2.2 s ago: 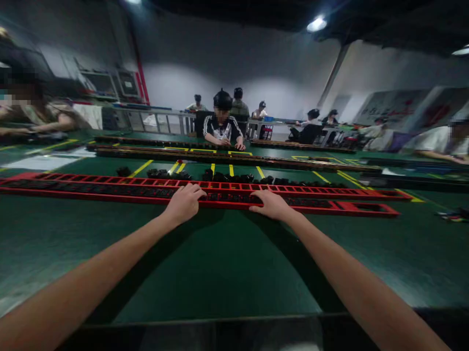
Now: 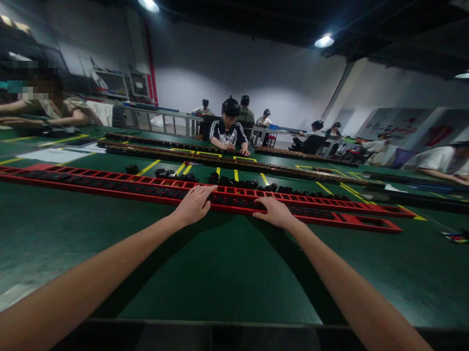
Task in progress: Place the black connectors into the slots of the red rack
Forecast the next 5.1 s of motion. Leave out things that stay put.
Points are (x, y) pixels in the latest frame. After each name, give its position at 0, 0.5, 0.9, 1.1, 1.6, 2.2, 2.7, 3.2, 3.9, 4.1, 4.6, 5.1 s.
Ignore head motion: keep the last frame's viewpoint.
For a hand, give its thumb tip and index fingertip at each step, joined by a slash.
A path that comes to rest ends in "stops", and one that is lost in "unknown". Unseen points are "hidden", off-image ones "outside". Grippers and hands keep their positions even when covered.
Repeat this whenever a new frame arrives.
long red slotted rack filled with black connectors: (213, 200) (213, 202) (211, 202) (212, 202) (212, 202) (212, 201) (209, 202) (205, 199) stops
left hand: (210, 200)/(217, 186) (211, 204)/(221, 192) (213, 209)/(226, 199) (213, 210)/(226, 200) (214, 213)/(227, 204) (218, 216)/(229, 205) (216, 214)/(227, 204) (215, 211)/(224, 200) (206, 203)/(211, 191) (204, 204)/(210, 189) (207, 207)/(215, 197) (209, 210)/(220, 198)
right hand: (253, 214)/(255, 201) (253, 214)/(255, 201) (253, 214)/(255, 201) (253, 214)/(254, 202) (253, 214)/(254, 202) (252, 214)/(254, 201) (276, 221)/(264, 202) (271, 215)/(262, 199) (263, 213)/(260, 200) (263, 215)/(258, 199) (257, 214)/(255, 199) (255, 215)/(254, 200)

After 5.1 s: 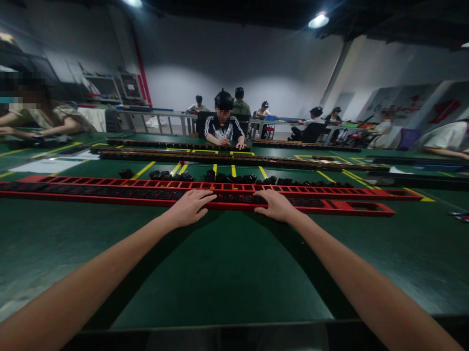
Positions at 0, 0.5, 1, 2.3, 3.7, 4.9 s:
left hand: (207, 208)/(217, 195) (208, 208)/(217, 193) (208, 207)/(213, 193) (208, 208)/(215, 195) (221, 209)/(227, 197) (225, 212)/(233, 200)

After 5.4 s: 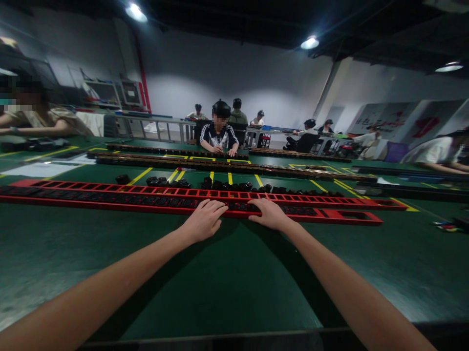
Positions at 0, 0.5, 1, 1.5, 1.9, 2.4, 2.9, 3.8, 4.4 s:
right hand: (249, 217)/(248, 203) (249, 217)/(247, 202) (249, 217)/(247, 203) (249, 217)/(247, 202) (249, 217)/(247, 203) (242, 221)/(236, 202) (241, 219)/(234, 204) (242, 218)/(234, 204) (243, 218)/(237, 201)

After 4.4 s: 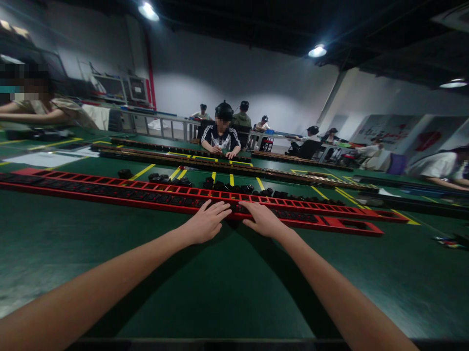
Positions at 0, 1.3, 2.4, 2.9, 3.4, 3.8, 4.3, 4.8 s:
long red slotted rack filled with black connectors: (191, 204) (190, 204) (178, 202) stops
right hand: (244, 221)/(238, 203) (256, 222)/(251, 204) (245, 221)/(239, 206) (240, 220)/(236, 198) (237, 217)/(235, 198) (238, 219)/(234, 199) (237, 220)/(234, 200) (241, 218)/(237, 203)

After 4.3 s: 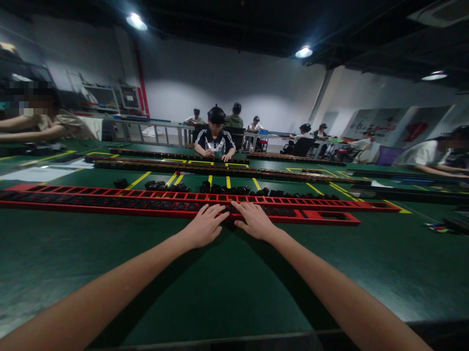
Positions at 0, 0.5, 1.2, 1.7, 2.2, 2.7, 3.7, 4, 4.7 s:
long red slotted rack filled with black connectors: (174, 208) (173, 207) (174, 207) (175, 207) (174, 207) (174, 207) (163, 208) (163, 208) (159, 207)
right hand: (235, 221)/(231, 202) (239, 219)/(234, 205) (244, 218)/(238, 208) (245, 217)/(237, 205) (245, 218)/(241, 206) (250, 222)/(246, 205) (247, 219)/(243, 204) (246, 219)/(239, 206) (245, 219)/(233, 206)

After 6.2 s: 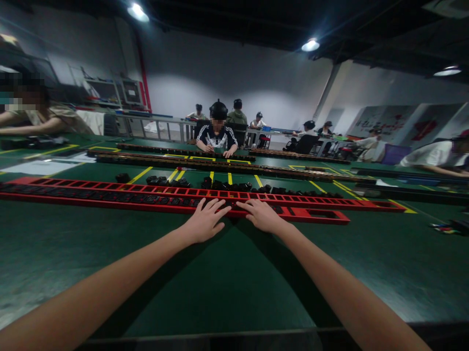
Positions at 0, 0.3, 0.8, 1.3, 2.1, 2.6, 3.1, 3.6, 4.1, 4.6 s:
long red slotted rack filled with black connectors: (162, 203) (161, 202) (161, 203) (161, 203) (156, 201) stops
right hand: (246, 216)/(236, 203) (246, 216)/(233, 203) (247, 215)/(234, 199) (246, 216)/(233, 204) (251, 213)/(247, 194) (247, 214)/(241, 197) (245, 218)/(236, 200) stops

